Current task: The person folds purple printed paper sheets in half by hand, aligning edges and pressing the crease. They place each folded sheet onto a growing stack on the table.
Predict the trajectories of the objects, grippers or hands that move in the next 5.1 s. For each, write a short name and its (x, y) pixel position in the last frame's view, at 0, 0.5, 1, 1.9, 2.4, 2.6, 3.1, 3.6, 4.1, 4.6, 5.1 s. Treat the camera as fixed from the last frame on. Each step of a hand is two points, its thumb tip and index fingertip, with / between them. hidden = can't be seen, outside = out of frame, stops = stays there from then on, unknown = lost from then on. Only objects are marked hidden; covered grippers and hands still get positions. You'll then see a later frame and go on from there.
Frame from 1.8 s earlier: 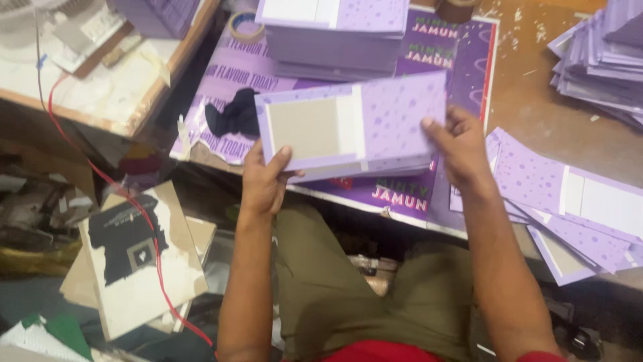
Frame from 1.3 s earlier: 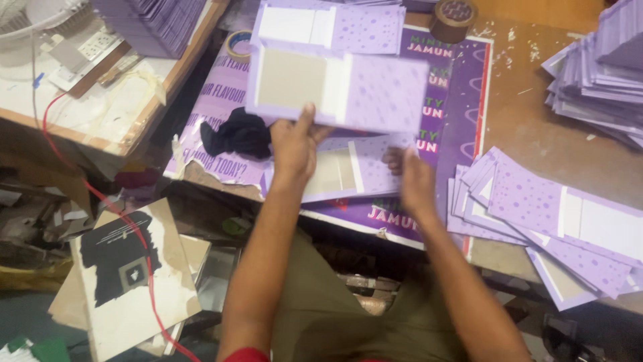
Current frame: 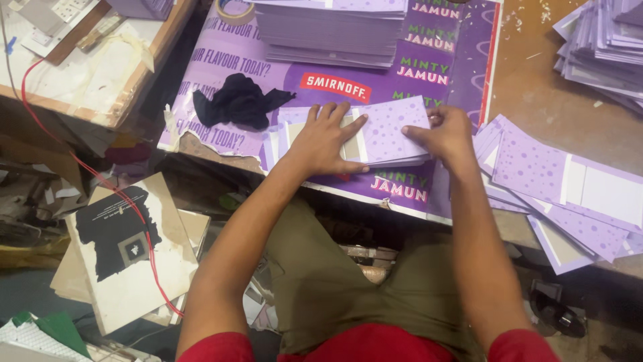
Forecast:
left hand: (365, 170)/(362, 117) (364, 171)/(362, 119) (365, 169)/(363, 118) (366, 170)/(363, 116) (365, 168)/(361, 122) (365, 169)/(360, 123) (358, 164)/(351, 125) (355, 167)/(363, 116) (356, 169)/(360, 118) (361, 174)/(356, 109) (358, 172)/(355, 121)
right hand: (404, 131)/(425, 115) (394, 126)/(421, 99) (400, 134)/(426, 109) (386, 122)/(382, 86) (407, 119)/(406, 104) (404, 99)/(395, 101) (356, 159)/(374, 128) (346, 167)/(361, 134) (360, 161)/(365, 128) (382, 158)/(376, 126) (368, 156)/(372, 129)

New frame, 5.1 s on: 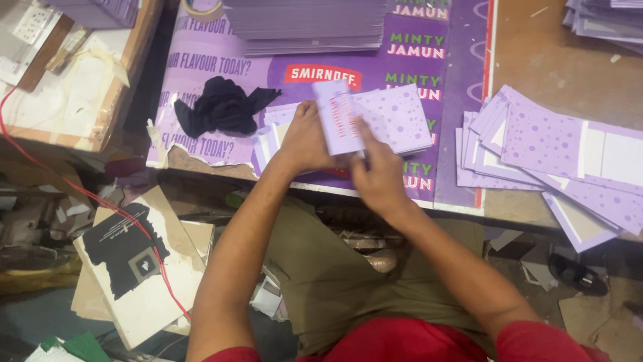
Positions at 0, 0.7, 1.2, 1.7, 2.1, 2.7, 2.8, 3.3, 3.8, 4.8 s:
purple dotted paper sheet: (344, 125) (353, 84) outside outside hidden hidden hidden hidden hidden hidden
purple dotted paper sheet: (382, 119) (382, 119) (365, 115) (366, 115) (346, 131) (338, 133) (338, 131) (342, 132) (338, 128) (338, 125)
left hand: (352, 166)/(345, 111) (354, 131)/(346, 37) outside (363, 159)/(364, 90) (361, 159)/(361, 110) stops
right hand: (360, 150)/(362, 121) (432, 117)/(433, 97) (406, 136)/(423, 118) (398, 133)/(423, 115) (381, 106)/(400, 81) (382, 95)/(388, 84) (383, 96)/(389, 86) (381, 87)/(385, 89) (385, 107)/(390, 91) (382, 151)/(409, 120)

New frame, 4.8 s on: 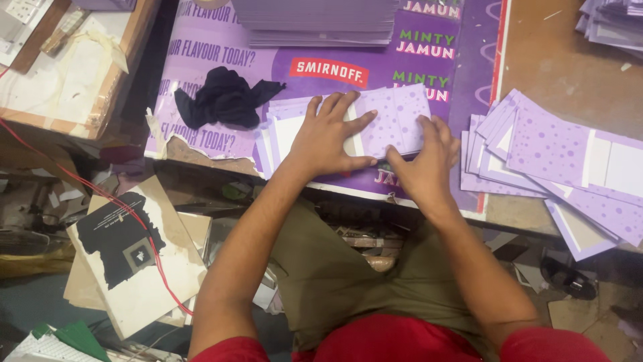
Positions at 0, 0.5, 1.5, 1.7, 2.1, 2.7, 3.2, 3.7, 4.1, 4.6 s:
purple dotted paper sheet: (353, 131) (352, 131) (350, 130) (350, 128) (350, 124) (349, 123) (349, 123) (339, 123) stops
left hand: (372, 165)/(372, 115) (372, 165)/(372, 114) (370, 163)/(371, 111) (371, 162)/(373, 110) (369, 160)/(366, 118) (359, 137)/(353, 110) (358, 142)/(343, 96) (350, 164)/(347, 98) (351, 164)/(353, 110) (356, 167)/(347, 101)
right hand: (391, 154)/(420, 124) (403, 137)/(437, 107) (408, 134)/(411, 109) (414, 127)/(415, 106) (396, 104)/(401, 98) (384, 89)/(387, 82) (367, 132)/(378, 109) (349, 151)/(361, 117) (351, 154)/(361, 117) (356, 152)/(371, 115)

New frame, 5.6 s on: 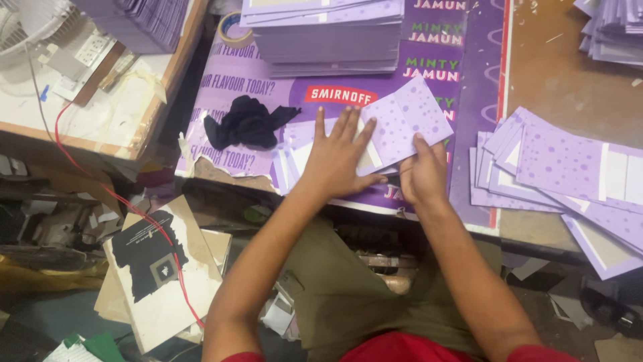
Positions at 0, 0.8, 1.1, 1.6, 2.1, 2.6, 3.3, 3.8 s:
purple dotted paper sheet: (366, 143) outside outside outside hidden hidden hidden hidden
purple dotted paper sheet: hidden (382, 138) (377, 136) (348, 150) (347, 155) (346, 154) (348, 158) (339, 155)
left hand: (372, 179)/(367, 121) (378, 35)/outside (394, 179)/(378, 117) (388, 180)/(382, 126) stops
right hand: (417, 135)/(417, 117) (415, 154)/(431, 136) (413, 148)/(437, 132) (408, 134)/(429, 109) (394, 114)/(406, 106) (395, 119)/(403, 108) (397, 108)/(408, 112) (402, 164)/(425, 121)

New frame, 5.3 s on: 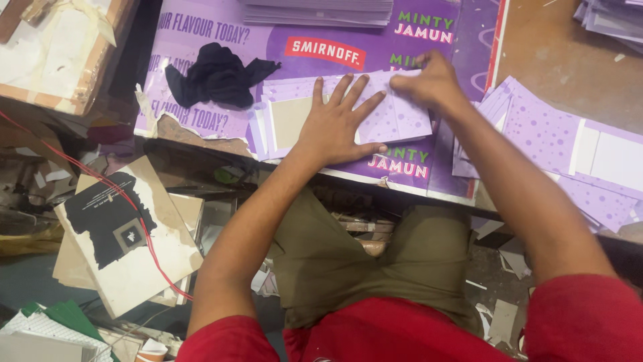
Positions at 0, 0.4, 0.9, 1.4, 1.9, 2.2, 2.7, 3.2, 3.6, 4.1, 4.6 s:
left hand: (385, 150)/(382, 93) (385, 149)/(382, 91) (386, 146)/(383, 91) (385, 146)/(380, 92) (364, 119)/(354, 91) (355, 122)/(345, 94) (360, 128)/(347, 89) stops
right hand: (395, 85)/(420, 61) (399, 141)/(428, 108) (396, 139)/(436, 111) (403, 131)/(402, 115) (411, 113)/(412, 107) (410, 110)/(414, 100) (399, 84)/(407, 64) (395, 73)/(404, 75) (393, 68)/(404, 76) (397, 64)/(404, 74) (390, 68)/(401, 76)

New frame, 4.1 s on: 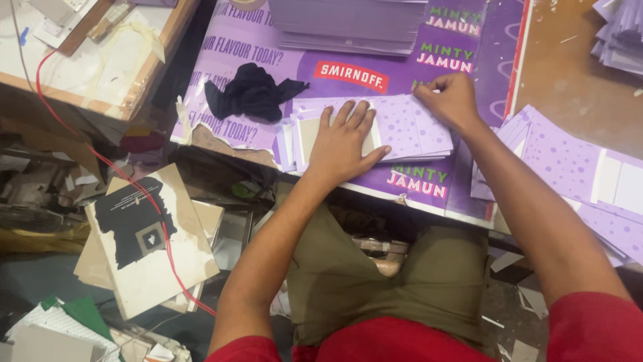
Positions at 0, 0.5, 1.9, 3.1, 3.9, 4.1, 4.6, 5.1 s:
left hand: (387, 148)/(369, 109) (386, 148)/(369, 110) (386, 136)/(373, 95) (371, 91)/(371, 86) (375, 133)/(379, 128) (373, 146)/(381, 140) (375, 168)/(383, 159) (372, 167)/(374, 129)
right hand: (420, 90)/(426, 99) (413, 93)/(424, 101) (419, 141)/(428, 121) (424, 143)/(435, 130) (423, 142)/(436, 130) (424, 141)/(437, 129) (420, 140)/(435, 126) (419, 140)/(429, 128)

